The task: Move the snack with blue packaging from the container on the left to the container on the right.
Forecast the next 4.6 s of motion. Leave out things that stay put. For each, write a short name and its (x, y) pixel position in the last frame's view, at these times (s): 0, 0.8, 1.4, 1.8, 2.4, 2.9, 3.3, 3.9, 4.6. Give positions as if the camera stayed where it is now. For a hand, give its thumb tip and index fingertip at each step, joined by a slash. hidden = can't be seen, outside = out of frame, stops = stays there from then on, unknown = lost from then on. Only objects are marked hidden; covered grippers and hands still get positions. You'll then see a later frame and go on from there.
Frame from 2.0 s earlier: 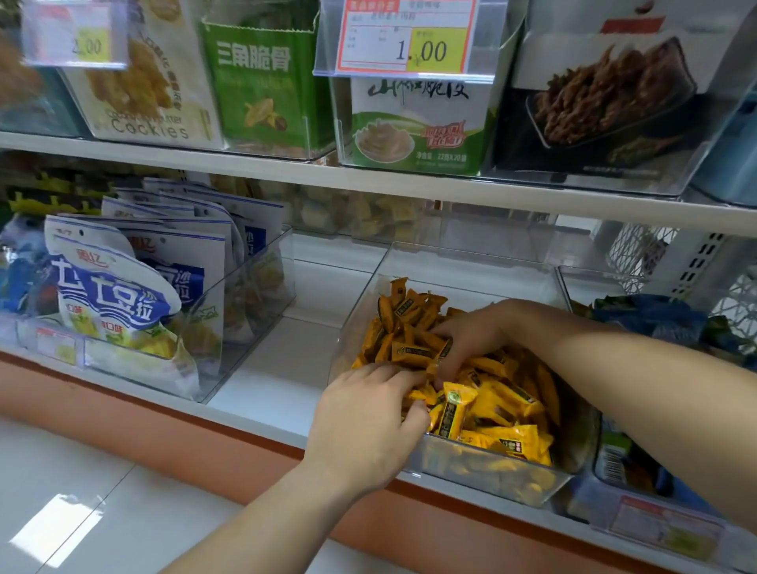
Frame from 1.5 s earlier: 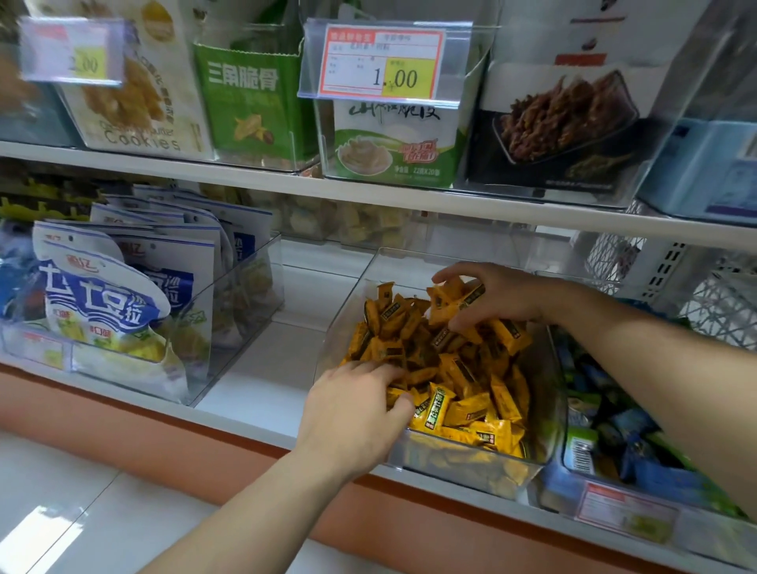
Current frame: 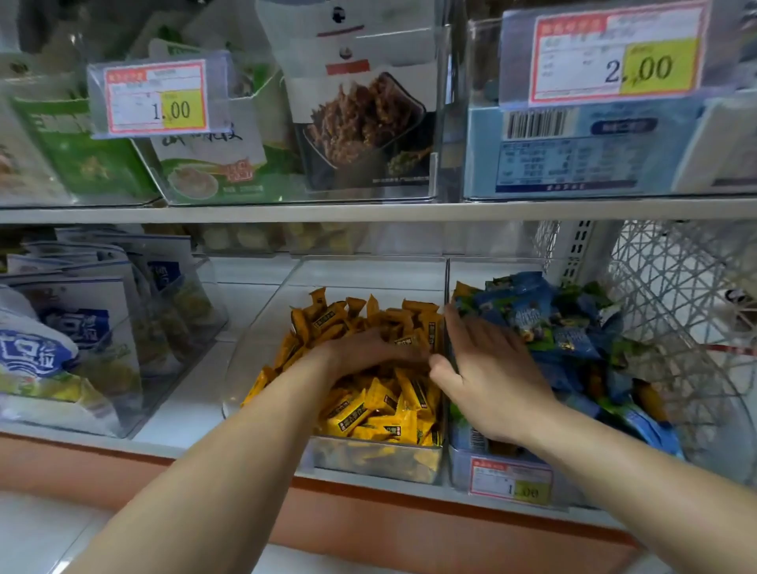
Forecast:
blue and green snack packet: hidden hidden hidden hidden hidden hidden hidden (389, 332) (475, 284)
pile of yellow snack packets: (361, 379) (365, 377) (357, 387) (351, 374) (358, 375) (362, 381) (363, 374) (362, 395) (362, 395)
left hand: (439, 357)/(399, 341) (400, 353)/(386, 332) (376, 330)/(374, 308) (435, 398)/(404, 356) (418, 381)/(408, 326) (358, 343)/(346, 282) (372, 402)/(375, 392) (378, 342)/(376, 339) (378, 338)/(386, 316)
right hand: (430, 352)/(447, 301) (433, 350)/(446, 300) (431, 350)/(446, 301) (432, 351)/(447, 301) (434, 352)/(446, 302) (432, 350)/(446, 302) (433, 352)/(447, 302) (430, 351)/(446, 305) (462, 295)/(467, 291)

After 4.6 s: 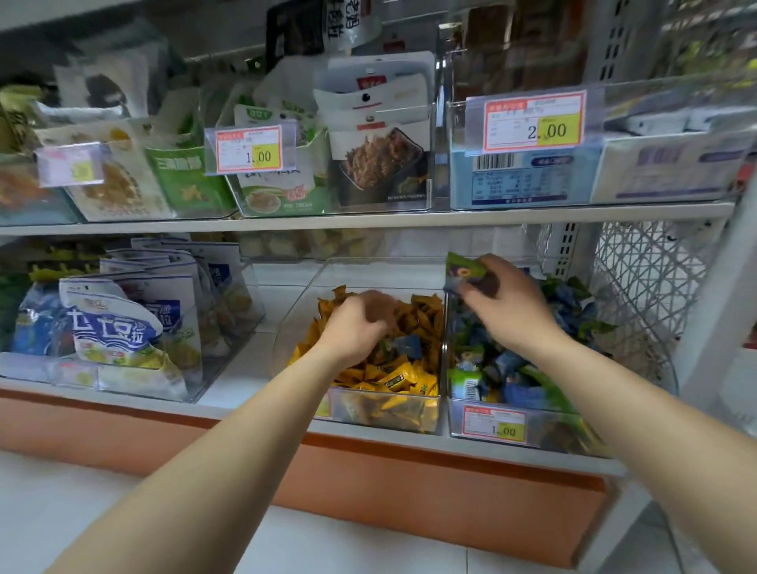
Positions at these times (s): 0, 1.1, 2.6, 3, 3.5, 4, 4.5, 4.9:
blue and green snack packet: (408, 347) (496, 303) hidden hidden hidden hidden hidden hidden
blue and green snack packet: hidden hidden hidden hidden (339, 382) (331, 355) (322, 325) (250, 329)
pile of yellow snack packets: (381, 353) (381, 353) (367, 358) (373, 355) (374, 357) (372, 353) (366, 357) (366, 357)
left hand: (393, 319)/(399, 302) (355, 333)/(345, 306) (307, 369)/(294, 351) (308, 369)/(292, 346) (306, 370)/(294, 347) (307, 371)/(294, 347) (296, 347)/(273, 311) (260, 331)/(254, 331)
right hand: (456, 281)/(460, 278) (483, 301)/(483, 298) (321, 377)/(313, 352) (367, 327)/(379, 317) (341, 373)/(333, 362) (326, 388)/(319, 378) (315, 315)/(329, 317) (312, 331)/(308, 332)

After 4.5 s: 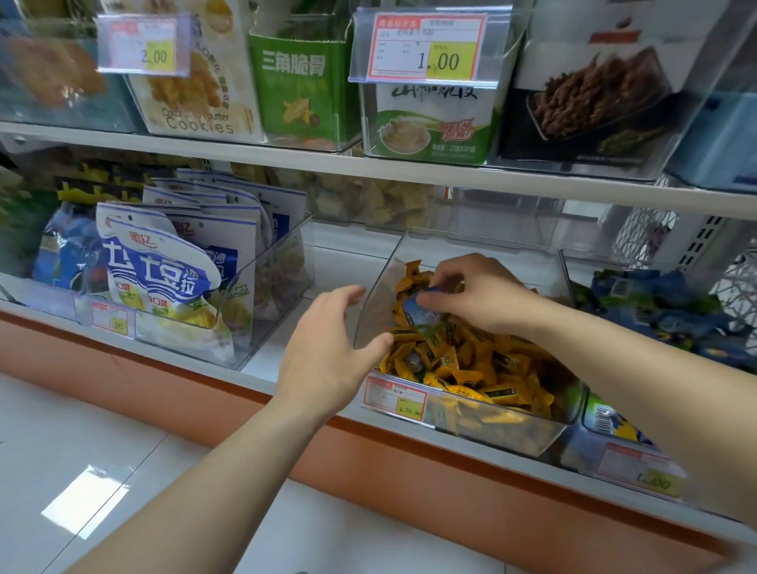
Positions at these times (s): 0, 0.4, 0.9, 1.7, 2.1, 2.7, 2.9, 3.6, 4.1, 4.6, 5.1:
blue and green snack packet: (421, 309) (334, 301) (344, 317) (346, 329) (346, 330) (348, 288) (347, 289) (319, 308) (319, 310) (331, 315) (329, 309)
blue and green snack packet: hidden hidden hidden hidden hidden (394, 315) (392, 313) (332, 317) (331, 320) (342, 323) (340, 317)
pile of yellow snack packets: (473, 355) (473, 355) (467, 353) (464, 353) (461, 350) (464, 357) (464, 357) (464, 357) (458, 356) (470, 355) (470, 355)
left hand: (390, 332)/(361, 282) (345, 304)/(338, 304) (353, 320)/(350, 301) (368, 341)/(353, 312) (365, 340)/(353, 310) (354, 283)/(361, 288) (349, 277)/(355, 299) (353, 316)/(333, 300) (353, 322)/(334, 306) (366, 326)/(346, 309) (362, 318)/(340, 302)
right hand: (414, 296)/(429, 300) (399, 313)/(389, 312) (377, 371)/(383, 334) (388, 343)/(396, 346) (407, 347)/(395, 339) (395, 291)/(391, 291) (390, 290)/(385, 291) (391, 340)/(391, 332) (391, 350)/(391, 336) (390, 325)/(391, 322) (405, 313)/(400, 301)

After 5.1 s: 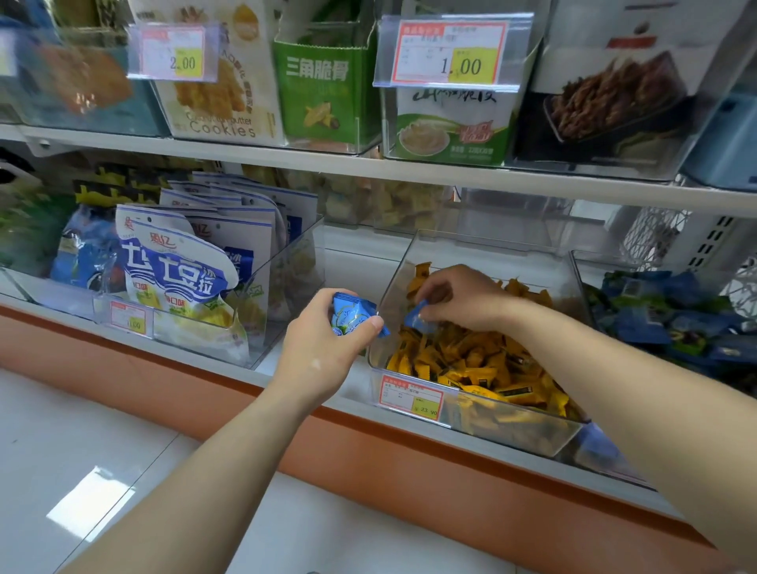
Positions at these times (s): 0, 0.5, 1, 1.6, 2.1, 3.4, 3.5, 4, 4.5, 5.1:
blue and green snack packet: (345, 308) (546, 314) (741, 289) hidden hidden hidden hidden hidden hidden hidden
blue and green snack packet: (356, 316) (553, 311) (741, 289) hidden hidden hidden hidden hidden hidden hidden
blue and green snack packet: (419, 318) (583, 361) (735, 293) hidden hidden hidden hidden hidden hidden hidden
blue and green snack packet: hidden hidden hidden hidden hidden hidden hidden (383, 284) (354, 307) (355, 293)
pile of yellow snack packets: (479, 355) (479, 355) (479, 355) (479, 355) (474, 354) (461, 349) stops
left hand: (378, 317)/(357, 301) (583, 346)/(543, 295) (625, 343)/(590, 308) (408, 340)/(376, 295) (437, 383)/(393, 298) unknown
right hand: (418, 313)/(413, 301) (581, 283)/(528, 305) (709, 291)/(715, 279) (457, 305)/(452, 292) (443, 355)/(435, 349) (406, 311)/(414, 308) (413, 300)/(413, 302) (400, 260)/(401, 273) (432, 299)/(432, 297) (410, 298)/(414, 279)

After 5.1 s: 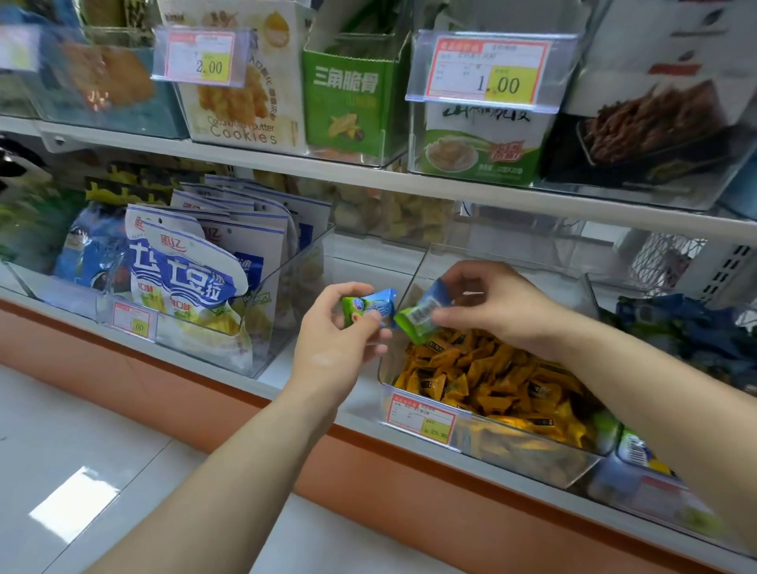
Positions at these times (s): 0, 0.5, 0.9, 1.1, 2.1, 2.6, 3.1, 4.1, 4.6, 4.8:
blue and green snack packet: (369, 308) (357, 305) (353, 319) (354, 320) (359, 312) (540, 293) (748, 343) hidden hidden hidden
blue and green snack packet: (425, 314) (355, 313) (357, 325) (358, 325) (362, 318) (538, 303) (747, 348) hidden hidden hidden
blue and green snack packet: hidden hidden hidden hidden (438, 305) (592, 322) outside hidden hidden hidden
pile of yellow snack packets: (485, 379) (485, 379) (475, 373) (475, 374) (505, 373) (505, 373) (505, 373) (522, 376) (493, 366) (506, 375)
left hand: (375, 311)/(375, 292) (375, 311)/(359, 291) (378, 327)/(362, 306) (378, 329)/(362, 307) (386, 320)/(369, 300) (565, 292)/(536, 293) outside/(732, 331) (578, 367)/(556, 321) (482, 357)/(477, 330) (537, 338)/(528, 320)
right hand: (427, 316)/(430, 296) (427, 267)/(420, 274) (432, 327)/(425, 318) (435, 327)/(430, 325) (445, 303)/(442, 291) (614, 322)/(598, 303) outside (607, 357)/(597, 313) (606, 374)/(595, 310) (608, 374)/(595, 311)

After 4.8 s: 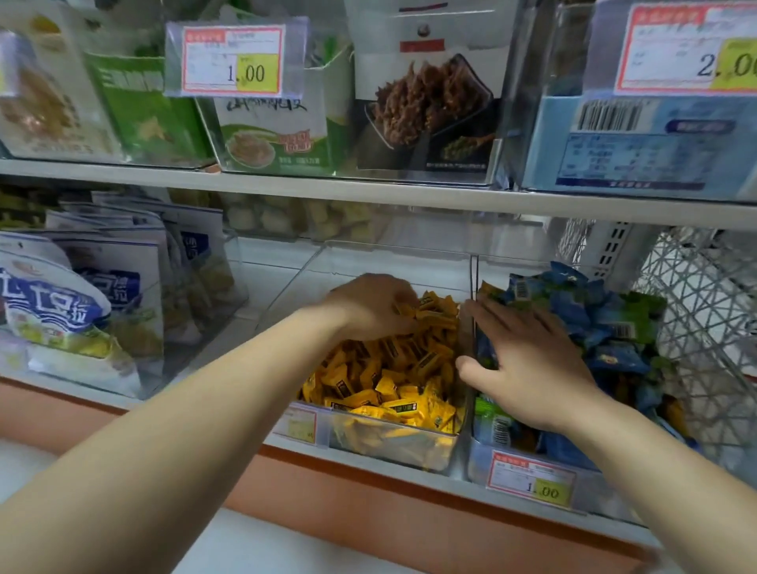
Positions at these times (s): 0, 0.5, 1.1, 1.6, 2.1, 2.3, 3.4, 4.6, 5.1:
pile of yellow snack packets: (388, 367) (383, 362) (394, 367) (393, 363) (393, 367) (391, 364) (390, 367) (380, 360) (368, 363)
left hand: (418, 327)/(415, 310) (443, 380)/(407, 321) (452, 357)/(451, 339) (430, 355)/(436, 309) (414, 329)/(404, 303) (453, 384)/(434, 362) (439, 348)/(439, 322) (422, 407)/(429, 359) (330, 324)/(336, 289)
right hand: (458, 356)/(464, 294) (459, 356)/(464, 291) (458, 355)/(464, 293) (461, 354)/(465, 292) (458, 356)/(465, 295) (460, 356)/(466, 295) (459, 356)/(465, 295) (461, 355)/(465, 300) (429, 344)/(430, 313)

